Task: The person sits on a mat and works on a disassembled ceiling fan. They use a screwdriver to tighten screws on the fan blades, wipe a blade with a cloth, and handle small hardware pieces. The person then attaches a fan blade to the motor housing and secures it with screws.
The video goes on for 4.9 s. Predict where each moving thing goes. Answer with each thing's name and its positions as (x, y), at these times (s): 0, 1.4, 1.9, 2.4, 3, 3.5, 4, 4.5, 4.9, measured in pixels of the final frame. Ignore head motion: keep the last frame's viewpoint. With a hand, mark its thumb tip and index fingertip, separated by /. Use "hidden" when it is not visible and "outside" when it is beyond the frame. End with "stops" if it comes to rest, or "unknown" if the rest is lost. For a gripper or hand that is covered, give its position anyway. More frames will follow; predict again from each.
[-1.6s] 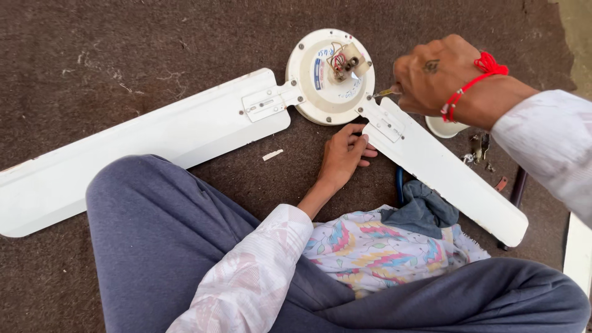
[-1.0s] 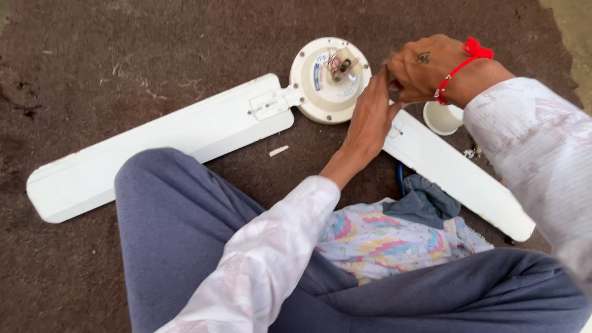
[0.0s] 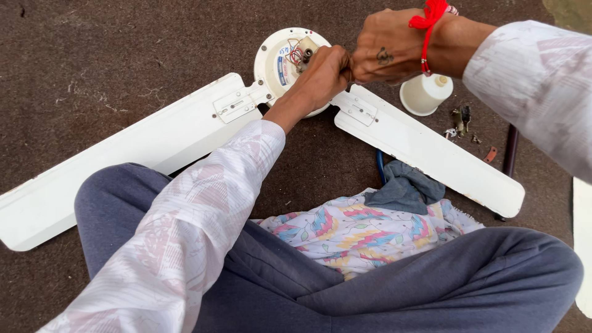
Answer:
ceiling fan motor with two white blades: (292, 71) (299, 73) (316, 76) (318, 74) (315, 76) (310, 74) (300, 78) (302, 73) (308, 68)
yellow screwdriver: hidden hidden (447, 124) (410, 130) (394, 137) (370, 165) (294, 193) (390, 193) (359, 114)
left hand: (348, 76)/(344, 74) (335, 108)/(341, 92) (297, 159)/(297, 130) (248, 136)/(258, 94) (253, 137)/(256, 92) (223, 109)/(250, 76) (226, 96)/(237, 54) (303, 111)/(280, 85) (322, 126)/(279, 104)
right hand: (381, 74)/(395, 54) (350, 102)/(351, 94) (448, 134)/(454, 142) (413, 168)/(428, 150) (426, 157)/(426, 140) (416, 172)/(411, 160) (348, 197)/(341, 193) (400, 216)/(410, 208) (355, 137)/(354, 129)

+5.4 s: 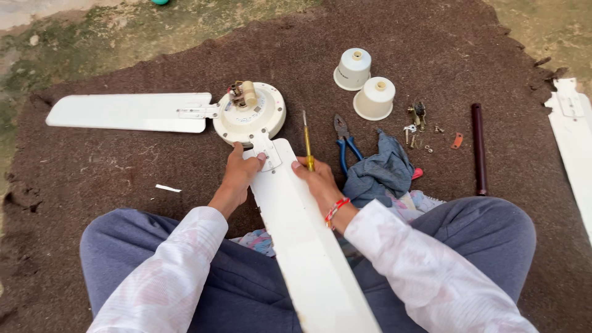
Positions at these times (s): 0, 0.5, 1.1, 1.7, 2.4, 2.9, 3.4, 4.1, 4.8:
ceiling fan motor with two white blades: (250, 114) (236, 117) (236, 125) (232, 127) (253, 129) (253, 116) (251, 113) (252, 108) (252, 108)
yellow screwdriver: (308, 148) (274, 170) (294, 128) (267, 106) (290, 132) (289, 122) (290, 114) (332, 151) (318, 173)
left hand: (262, 157)/(235, 147) (230, 165)/(212, 145) (212, 141)/(193, 143) (212, 148)/(212, 137) (217, 134)/(224, 110) (222, 123)/(226, 96) (218, 127)/(216, 107) (301, 160)/(300, 134) (324, 167)/(324, 138)
right hand: (293, 165)/(291, 165) (255, 184)/(253, 180) (284, 140)/(285, 143) (263, 116)/(266, 127) (275, 139)/(287, 144) (272, 133)/(287, 134) (276, 123)/(290, 123) (328, 161)/(333, 149) (349, 128)/(348, 120)

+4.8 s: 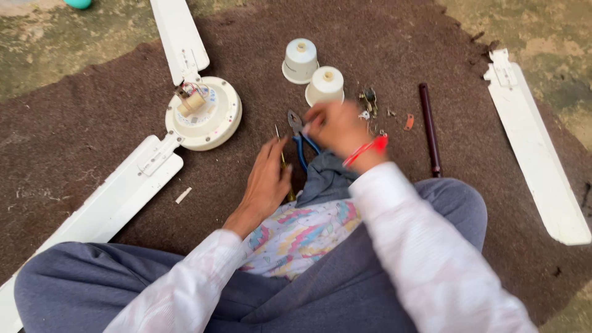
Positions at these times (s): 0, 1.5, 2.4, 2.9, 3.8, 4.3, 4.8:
small reddish-brown gasket: (409, 122) (331, 100) (243, 115) (237, 114) stops
left hand: (288, 168)/(284, 137) (297, 130)/(295, 115) (234, 131)/(230, 118) (239, 128)/(233, 119) stops
right hand: (309, 124)/(308, 116) (335, 97)/(332, 90) (247, 110)/(249, 106) stops

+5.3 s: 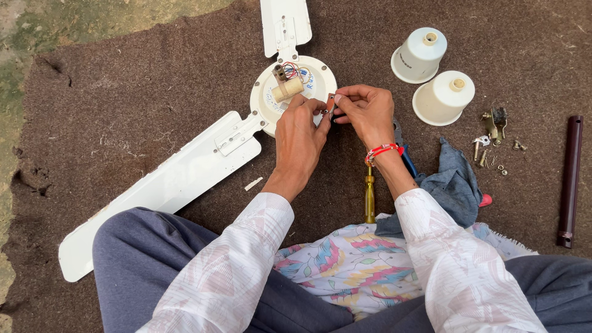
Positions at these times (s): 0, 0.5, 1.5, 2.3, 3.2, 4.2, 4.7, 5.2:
left hand: (328, 117)/(322, 109) (327, 121)/(321, 111) (326, 116)/(320, 110) (327, 117)/(321, 110) (327, 119)/(320, 110) (338, 144)/(322, 101) (396, 177)/(394, 127) (435, 207)/(450, 150)
right hand: (339, 97)/(338, 94) (337, 96)/(338, 93) (336, 97)/(337, 94) (338, 97)/(337, 94) (338, 95)/(337, 92) (373, 92)/(373, 81) (463, 127)/(462, 114) (531, 131)/(539, 106)

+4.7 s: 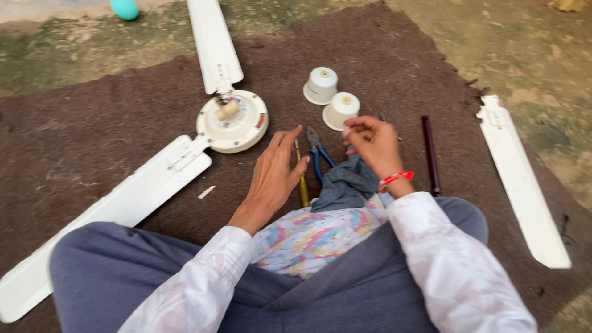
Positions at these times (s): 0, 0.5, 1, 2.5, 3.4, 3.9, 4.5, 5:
single white fan blade: (524, 183) (524, 183) (524, 183) (532, 116) (276, 162) (250, 174) (246, 187) (250, 187)
grey-blue cloth: (347, 183) (347, 183) (347, 183) (347, 183) (347, 183) (347, 183) (342, 184) (307, 167)
left hand: (306, 160)/(300, 127) (332, 175)/(334, 137) (457, 190)/(472, 145) (413, 176)/(420, 135) (249, 216)/(245, 144) (234, 208)/(230, 152) (241, 217)/(234, 163) (255, 224)/(234, 163)
right hand: (347, 131)/(346, 124) (376, 124)/(377, 111) (542, 177)/(564, 163) (559, 152)/(564, 152) (317, 171)/(298, 155) (307, 176)/(301, 165) (346, 193)/(351, 168) (324, 155)/(317, 137)

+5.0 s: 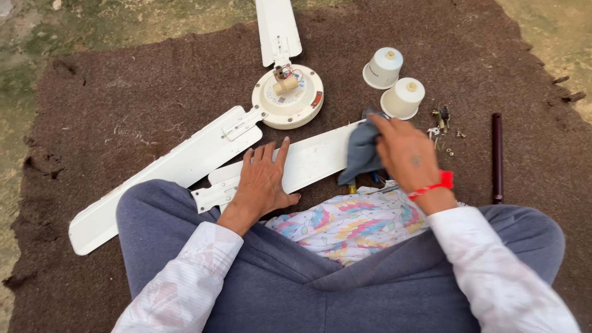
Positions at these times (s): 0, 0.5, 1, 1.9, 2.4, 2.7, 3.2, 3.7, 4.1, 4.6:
grey-blue cloth: (364, 150) (335, 153) (331, 146) (325, 130) (356, 137) (351, 139) (347, 146) (339, 159) (350, 174) (321, 178)
left hand: (297, 200)/(284, 138) (277, 207)/(266, 148) stops
right hand: (380, 140)/(375, 121) (329, 170)/(326, 149) (338, 147)/(327, 134) (325, 152)/(311, 139) (359, 136)/(347, 124) (352, 134)/(344, 125) (348, 133)/(343, 128) (339, 143)/(335, 138) (350, 155)/(351, 152) (320, 165)/(317, 161)

